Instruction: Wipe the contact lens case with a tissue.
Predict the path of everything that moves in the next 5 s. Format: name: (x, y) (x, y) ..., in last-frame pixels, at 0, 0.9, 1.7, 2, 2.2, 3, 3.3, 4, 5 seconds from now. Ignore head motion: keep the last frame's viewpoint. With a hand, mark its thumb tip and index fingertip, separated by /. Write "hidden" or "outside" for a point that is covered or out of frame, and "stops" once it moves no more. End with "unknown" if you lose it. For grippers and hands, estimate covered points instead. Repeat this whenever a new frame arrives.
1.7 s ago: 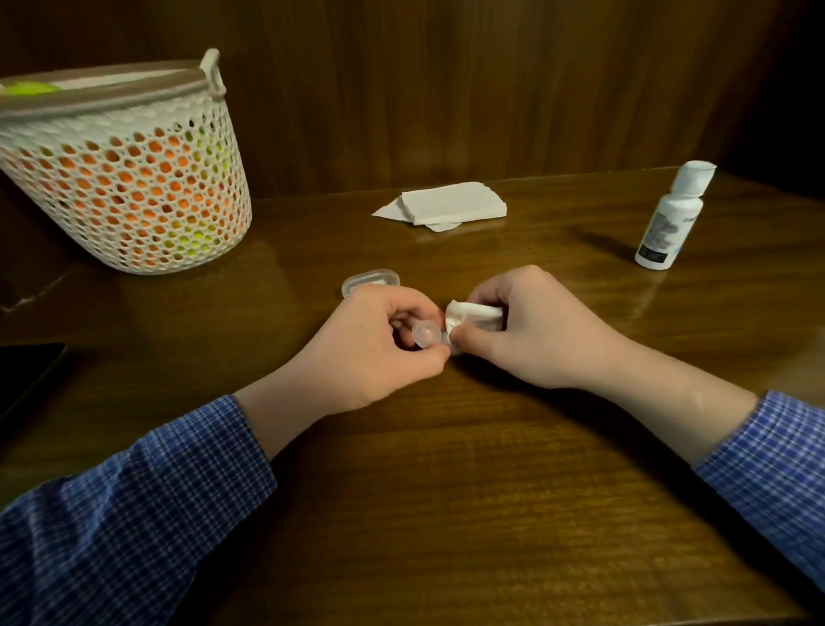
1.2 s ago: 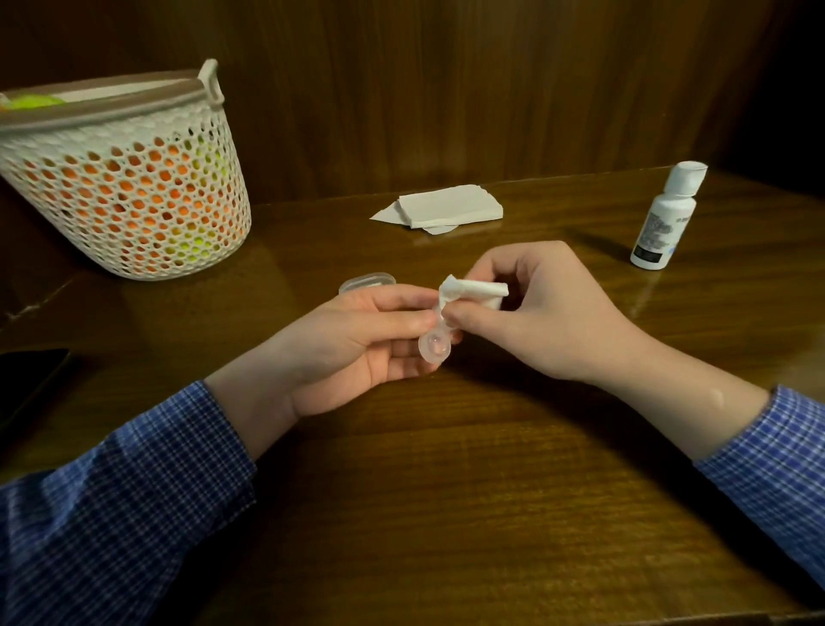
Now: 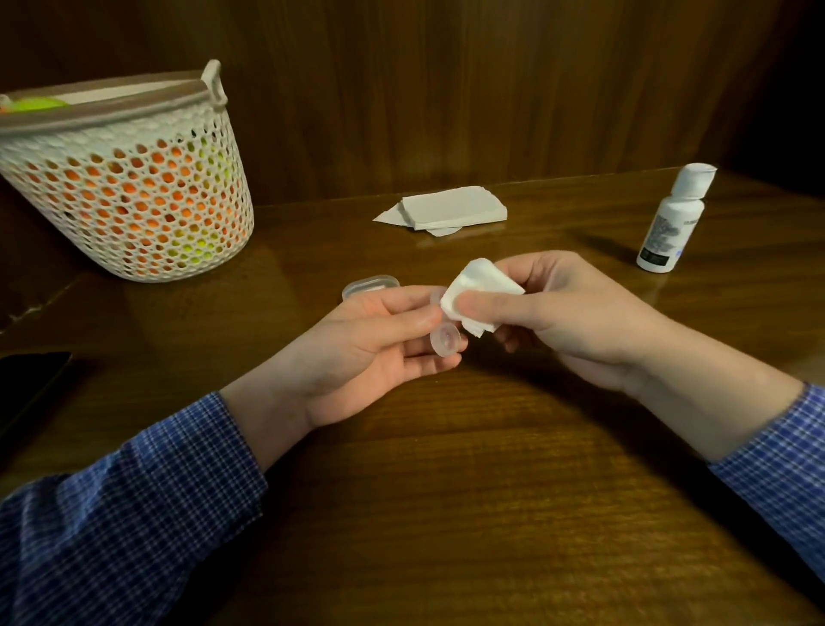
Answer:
clear contact lens case: (443, 324) (444, 341) (432, 338) (438, 334) (441, 333) (442, 327) (430, 303) (443, 289) (439, 295)
crumpled white tissue: (481, 293) (476, 307) (463, 308) (463, 300) (467, 299) (467, 298) (462, 293) (470, 312) (478, 299)
left hand: (442, 316)/(475, 303) (443, 328)/(476, 322) (439, 320)/(472, 321) (430, 316)/(464, 308) (435, 313)/(467, 305) (443, 310)/(482, 305) (430, 291)/(458, 284) (441, 300)/(477, 306) (426, 280)/(466, 290)
right hand: (456, 305)/(446, 303) (441, 322)/(455, 322) (461, 334)/(429, 314) (448, 315)/(428, 315) (455, 311)/(445, 329) (452, 310)/(434, 317) (452, 324)/(427, 304) (457, 333)/(449, 324) (469, 332)/(455, 318)

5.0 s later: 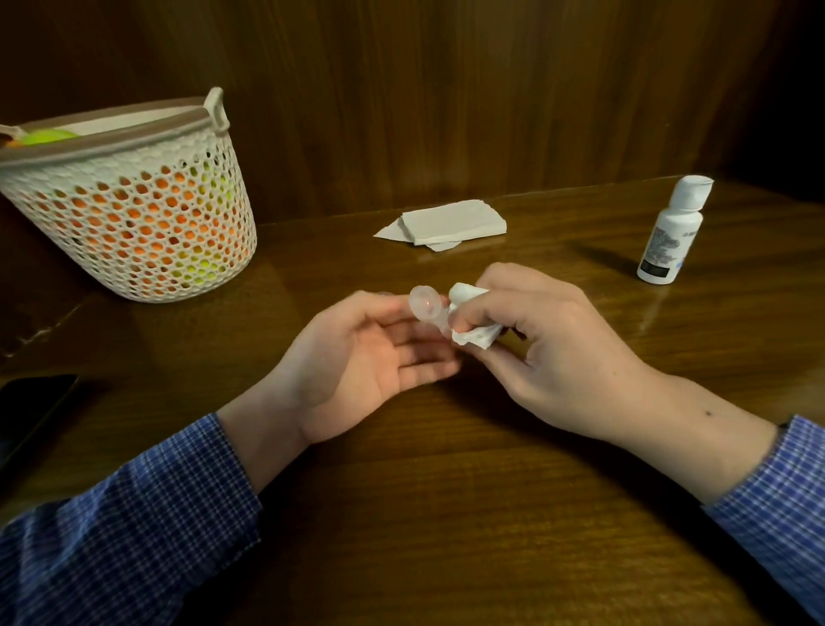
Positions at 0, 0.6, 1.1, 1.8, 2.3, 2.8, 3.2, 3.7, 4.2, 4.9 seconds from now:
clear contact lens case: (436, 314) (415, 373) (424, 333) (439, 340) (438, 330) (431, 344) (437, 347) (431, 368) (415, 356) (419, 325)
crumpled white tissue: (474, 318) (453, 353) (462, 306) (451, 311) (461, 286) (447, 319) (453, 308) (451, 339) (453, 352) (451, 354)
left hand: (422, 300)/(463, 308) (427, 352)/(458, 355) (413, 318)/(448, 299) (416, 327)/(434, 293) (420, 325)/(436, 296) (427, 318)/(457, 305) (431, 335)/(435, 291) (429, 342)/(462, 340) (422, 339)/(454, 360) (427, 330)/(448, 353)
right hand: (466, 350)/(452, 337) (461, 374)/(435, 370) (455, 325)/(438, 313) (438, 316)/(426, 340) (462, 292)/(443, 300) (440, 332)/(411, 318) (445, 321)/(423, 334) (445, 351)/(417, 348) (447, 366)/(427, 358) (445, 362)/(426, 353)

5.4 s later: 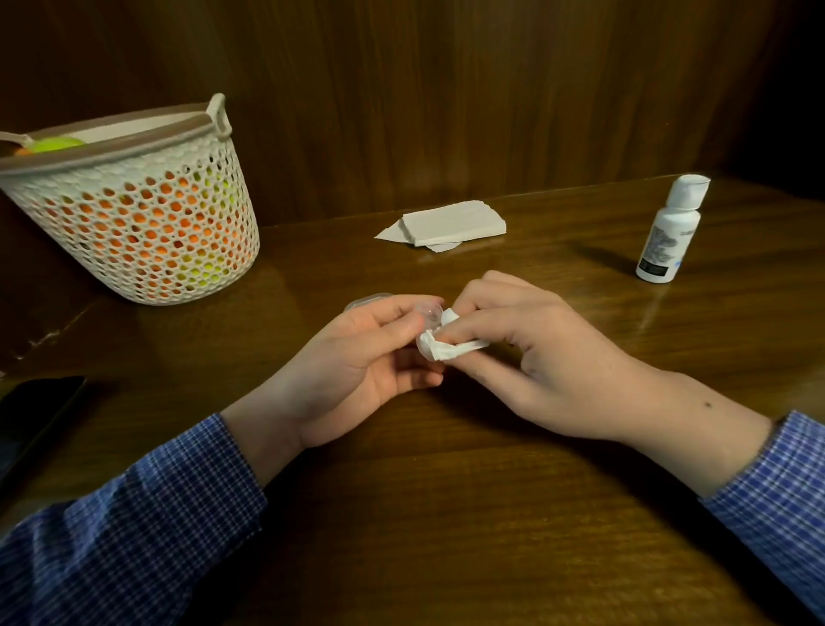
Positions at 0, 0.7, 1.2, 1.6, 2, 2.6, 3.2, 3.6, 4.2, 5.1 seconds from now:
clear contact lens case: (429, 324) (424, 361) (423, 350) (422, 360) (424, 344) (428, 335) (432, 370) (404, 361) (373, 357) hidden
crumpled white tissue: (447, 341) (454, 343) (465, 305) (455, 346) (467, 318) (448, 354) (487, 291) (508, 265) (571, 240) (506, 307)
pink lens case cap: hidden hidden hidden hidden hidden hidden hidden (513, 317) (521, 312) (470, 322)
left hand: (425, 319)/(453, 311) (433, 338)/(465, 358) (428, 331)/(464, 349) (433, 342)/(456, 364) (429, 326)/(462, 340) (426, 324)/(460, 334) (424, 383)/(428, 352) (403, 373)/(412, 363) (537, 309)/(523, 277) (474, 338)/(478, 299)
right hand: (444, 353)/(420, 343) (443, 358)/(420, 347) (455, 319)/(439, 317) (441, 364)/(418, 351) (450, 338)/(433, 324) (431, 371)/(424, 376) (478, 310)/(461, 306) (507, 261)/(487, 280) (556, 226)/(557, 230) (478, 315)/(474, 309)

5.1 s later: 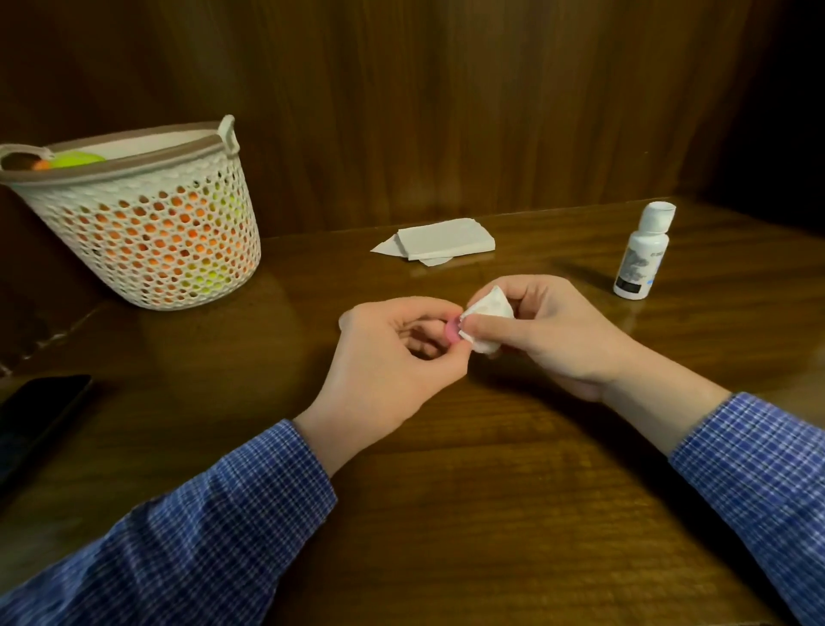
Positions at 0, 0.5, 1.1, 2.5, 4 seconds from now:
pink lens case cap: (454, 330) (456, 315) hidden (467, 320) (462, 331)
left hand: (458, 346)/(462, 310) (462, 335)/(464, 294) (462, 331)/(479, 329) (462, 339)/(473, 300) (452, 315)/(476, 338)
right hand: (462, 325)/(459, 319) (476, 326)/(468, 312) (462, 331)/(455, 317) (463, 310)/(466, 328) (459, 306)/(469, 310)

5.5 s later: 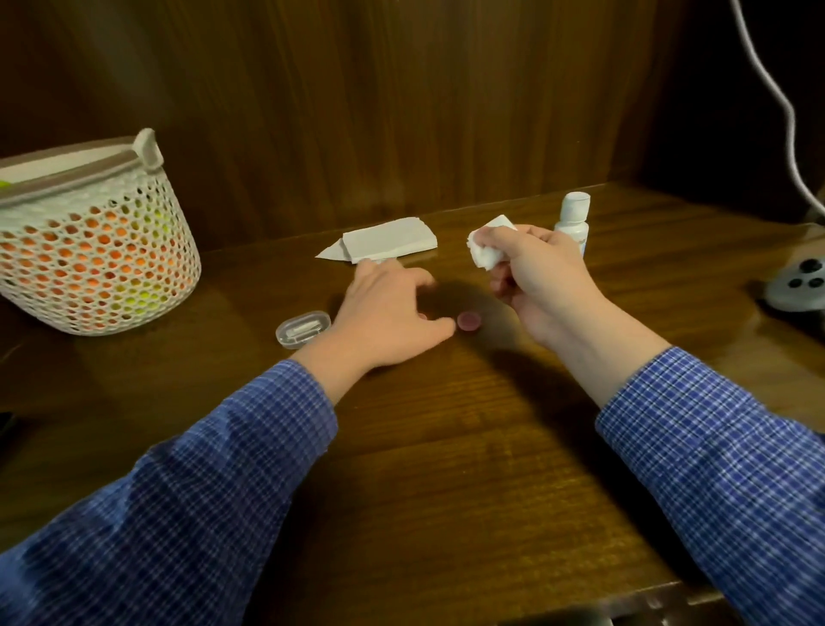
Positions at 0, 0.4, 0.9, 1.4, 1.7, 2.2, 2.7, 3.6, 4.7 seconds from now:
crumpled white tissue: (491, 243) (468, 263) (412, 326) (411, 324) (406, 315) (414, 310) (410, 309) (447, 286) (465, 275)
pink lens case cap: hidden (421, 324) (385, 329) (387, 323) (385, 339) (389, 311) (390, 337) (395, 319) (404, 341)
left hand: (458, 312)/(437, 281) (434, 321)/(431, 311) (394, 343)/(394, 305) (388, 337)/(392, 307) (374, 328)/(400, 338) (391, 333)/(394, 298) (378, 316)/(404, 348) (410, 333)/(403, 308) (410, 356)/(413, 344)
right hand: (471, 232)/(486, 230) (447, 255)/(461, 251) (383, 322)/(390, 327) (382, 319)/(393, 320) (386, 318)/(378, 310) (387, 302)/(391, 326) (388, 312)/(382, 299) (427, 274)/(429, 277) (446, 259)/(451, 262)

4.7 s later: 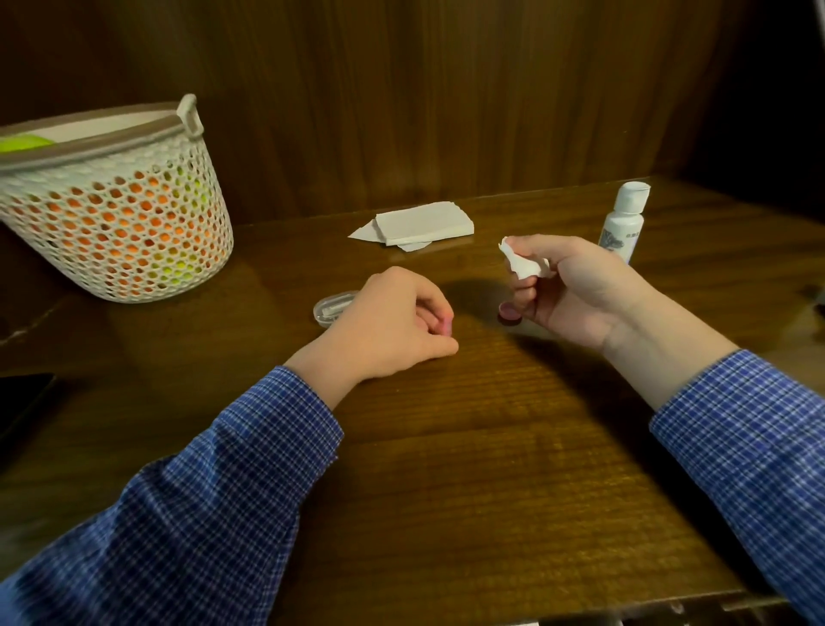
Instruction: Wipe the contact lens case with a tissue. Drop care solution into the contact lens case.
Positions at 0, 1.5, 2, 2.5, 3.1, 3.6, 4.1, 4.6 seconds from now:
clear contact lens case: hidden (357, 349) (420, 380) (428, 389) (420, 398) stops
crumpled white tissue: (521, 261) (410, 262) stops
pink lens case cap: (446, 327) (475, 317) (475, 317) (475, 317) hidden hidden hidden hidden
white care solution bottle: (623, 228) (623, 228) (623, 228) (616, 229) (409, 301) (419, 321) (414, 330) (419, 329)
left hand: (451, 342)/(455, 330) (363, 355)/(375, 310) (428, 385)/(436, 325) (436, 393)/(437, 327) (367, 253)/(389, 261) (387, 276)/(392, 310) (378, 278)/(393, 302) (377, 268)/(391, 322)
right hand: (498, 245)/(500, 248) (415, 242)/(420, 236) (604, 280)/(632, 267) (594, 247)/(621, 229) (389, 339)/(404, 300) (404, 355)/(410, 330) (400, 368)/(405, 358) (403, 374)/(408, 361)

